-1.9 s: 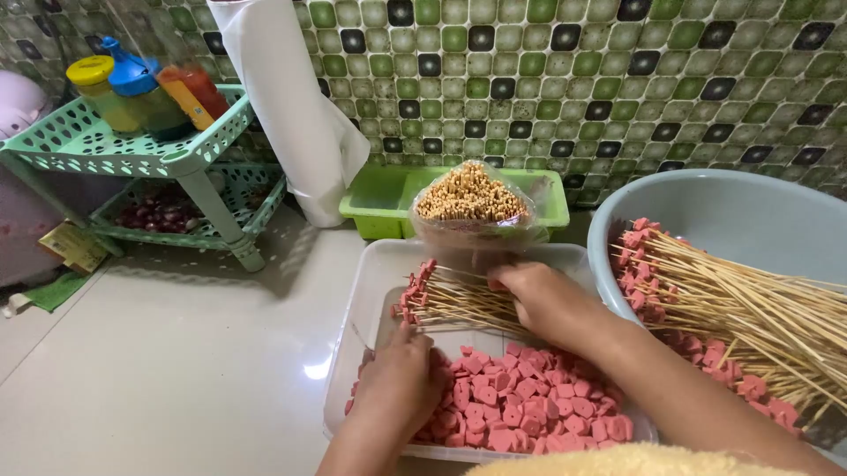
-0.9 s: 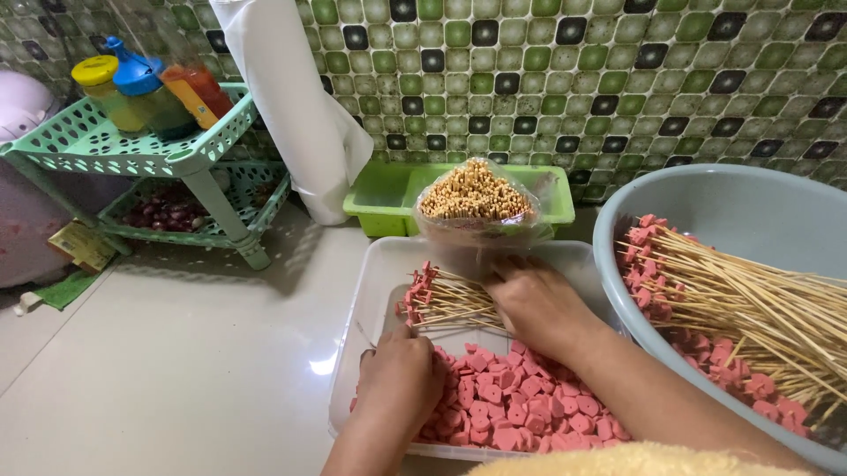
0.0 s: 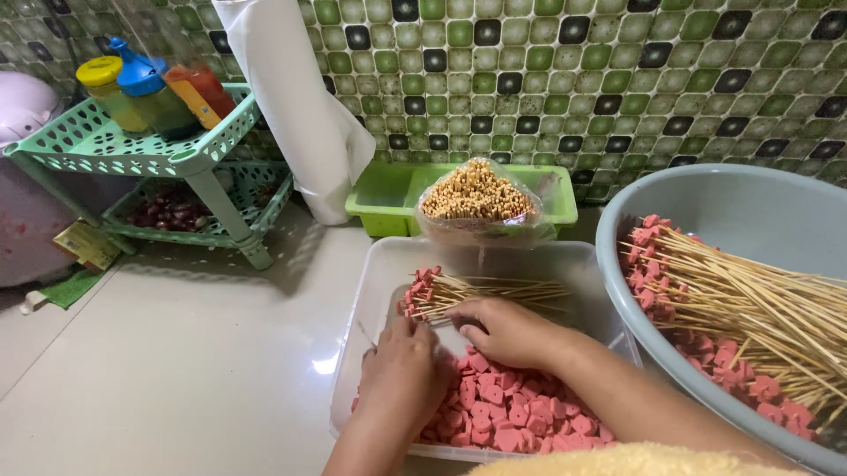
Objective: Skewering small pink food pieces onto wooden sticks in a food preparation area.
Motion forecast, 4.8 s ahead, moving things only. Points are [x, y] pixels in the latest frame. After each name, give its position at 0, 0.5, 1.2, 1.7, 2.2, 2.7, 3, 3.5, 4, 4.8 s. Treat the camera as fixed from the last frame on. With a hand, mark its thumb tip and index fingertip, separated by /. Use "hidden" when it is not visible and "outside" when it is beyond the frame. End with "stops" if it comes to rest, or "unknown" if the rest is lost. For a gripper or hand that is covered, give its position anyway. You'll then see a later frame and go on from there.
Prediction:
wooden skewer: hidden hidden hidden hidden hidden hidden hidden hidden [514, 182] [547, 308]
left hand: [440, 355]/[426, 346] [472, 364]/[443, 357] [442, 351]/[421, 332] [439, 360]/[421, 334] [420, 343]/[420, 338] [420, 362]/[425, 356] [417, 362]/[428, 372] [432, 357]/[447, 369] [424, 347]/[429, 368] [448, 330]/[459, 326]
right hand: [464, 331]/[445, 315] [462, 336]/[436, 321] [446, 347]/[426, 343] [452, 380]/[431, 368] [483, 233]/[452, 213] [504, 216]/[500, 222] [502, 211]/[500, 227] [493, 223]/[487, 214] [534, 149]/[525, 158] [634, 269]/[612, 269]

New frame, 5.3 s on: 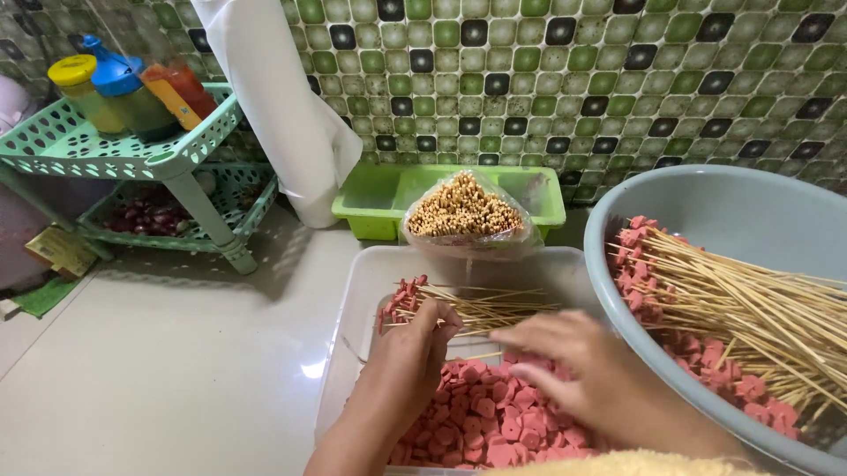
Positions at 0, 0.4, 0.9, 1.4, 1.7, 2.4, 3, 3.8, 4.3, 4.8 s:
wooden skewer: [510, 353] [508, 319] [512, 335] [513, 337] [513, 337] [493, 299] hidden hidden hidden hidden
wooden skewer: hidden hidden hidden hidden hidden hidden hidden hidden [498, 221] [649, 180]
pink food piece: hidden [410, 301] [416, 312] [415, 312] [411, 304] [410, 281] hidden hidden hidden hidden
left hand: [444, 332]/[453, 329] [408, 309]/[412, 299] [410, 309]/[401, 297] [411, 309]/[398, 298] [421, 318]/[412, 293] [412, 306]/[411, 323] [431, 358]/[420, 370] [402, 372]/[437, 359] [411, 371]/[434, 365] [414, 367]/[441, 360]
right hand: [513, 373]/[490, 333] [557, 354]/[518, 310] [543, 367]/[501, 321] [539, 368]/[499, 325] [538, 371]/[501, 326] [533, 320]/[496, 302] [525, 328]/[519, 336] [507, 213]/[497, 230] [503, 209]/[498, 214] outside/[806, 103]

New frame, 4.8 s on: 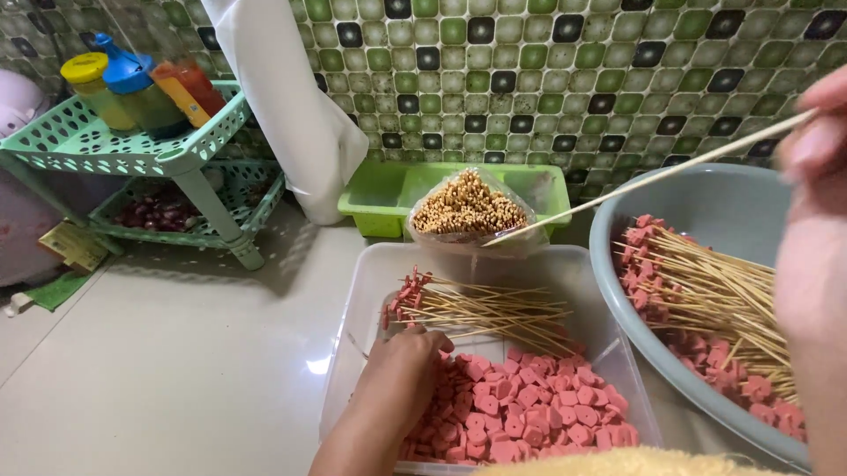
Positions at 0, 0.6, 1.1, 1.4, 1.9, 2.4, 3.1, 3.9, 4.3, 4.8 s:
wooden skewer: [655, 177] [531, 332] [511, 378] [511, 350] [512, 346] [512, 348] [513, 338] hidden hidden hidden
pink food piece: hidden hidden hidden [406, 320] [416, 317] [417, 318] [411, 304] hidden hidden hidden
left hand: [418, 363]/[445, 356] [407, 360]/[451, 326] [406, 370]/[448, 340] [398, 341]/[416, 313] [422, 317]/[414, 300] [415, 316]/[406, 294] [403, 318]/[413, 300] [434, 353]/[432, 356] [440, 350]/[432, 343] [431, 347]/[424, 353]
right hand: outside/[814, 100] [593, 313]/[576, 301] [540, 401]/[484, 365] [560, 383]/[511, 336] [560, 377]/[515, 333] [557, 379]/[515, 335] [549, 371]/[515, 328] [523, 315]/[488, 294] [484, 347]/[461, 347] [477, 349]/[455, 344]

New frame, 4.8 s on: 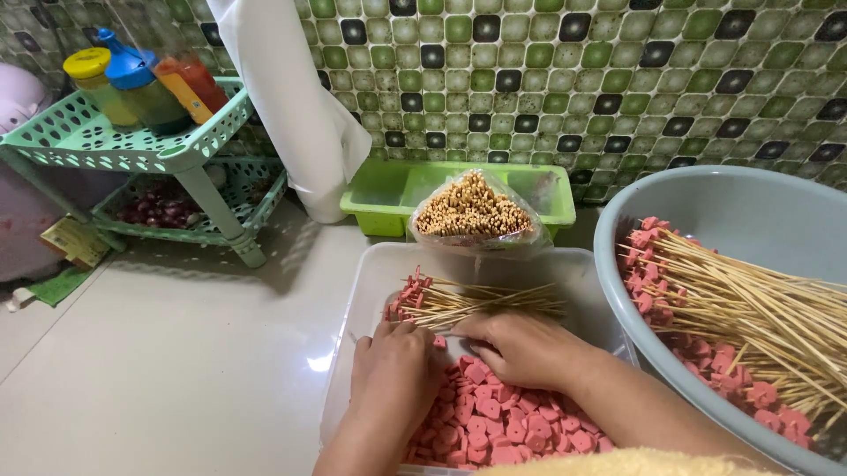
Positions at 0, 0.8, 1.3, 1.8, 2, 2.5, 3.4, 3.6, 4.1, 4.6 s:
left hand: [433, 349]/[426, 354] [450, 360]/[432, 353] [435, 364]/[433, 367] [450, 362]/[440, 354] [460, 377]/[454, 364] [447, 367]/[446, 373] [424, 373]/[451, 355] [416, 374]/[450, 358] [419, 368]/[458, 347] [406, 371]/[448, 338]
right hand: [479, 351]/[457, 346] [478, 352]/[451, 326] [479, 351]/[451, 325] [481, 352]/[452, 328] [482, 352]/[452, 327] [480, 350]/[455, 325] [496, 236]/[483, 203] [500, 217]/[504, 227] [501, 222]/[500, 226] [831, 138]/[810, 119]

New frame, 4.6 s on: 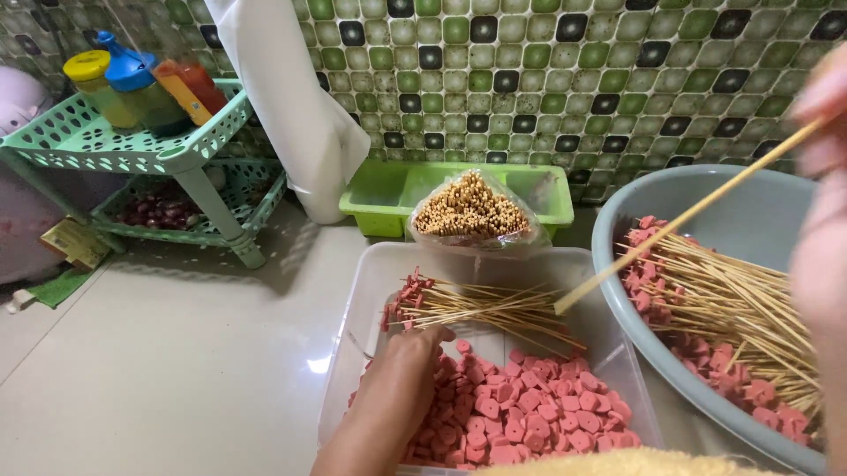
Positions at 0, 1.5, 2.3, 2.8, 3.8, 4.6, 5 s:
wooden skewer: [695, 212] [499, 341] [501, 338] [508, 290] hidden hidden hidden
left hand: [405, 369]/[447, 336] [420, 305]/[418, 277] [433, 302]/[421, 275] [448, 361]/[449, 351] [425, 367]/[452, 355] [438, 371]/[445, 383] [434, 368]/[429, 389]
right hand: [819, 134]/[799, 116] [515, 369]/[487, 326] [518, 357]/[493, 319] [526, 301]/[485, 296] [493, 249]/[487, 226] [534, 221]/[519, 236] [505, 233]/[519, 230]

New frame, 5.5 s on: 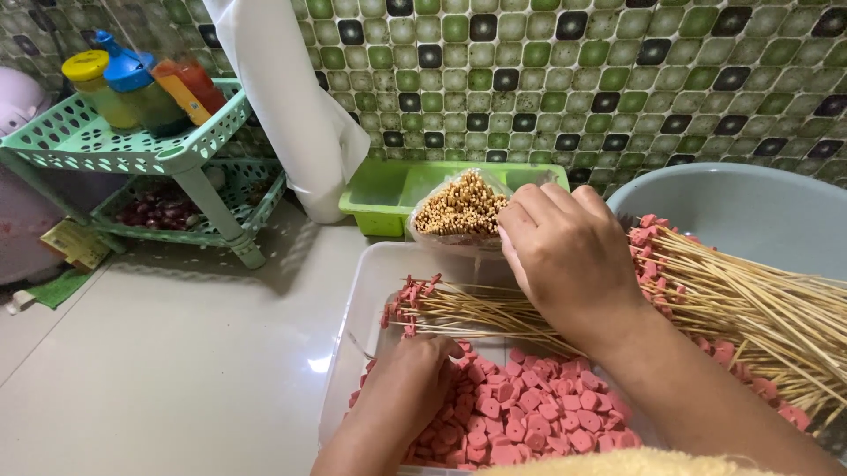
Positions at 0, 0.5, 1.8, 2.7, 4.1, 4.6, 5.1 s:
wooden skewer: hidden hidden [509, 322] [502, 342] [493, 319] hidden hidden
left hand: [431, 364]/[437, 379] [430, 365]/[438, 377] [426, 313]/[435, 292] [419, 309]/[414, 279] [426, 335]/[432, 333] [450, 368]/[444, 382] [449, 368]/[441, 368]
right hand: [507, 223]/[517, 236] [510, 214]/[509, 218] [522, 350]/[507, 308] [516, 367]/[493, 327] [511, 338]/[487, 311] [516, 326]/[486, 306] [503, 261]/[486, 239]

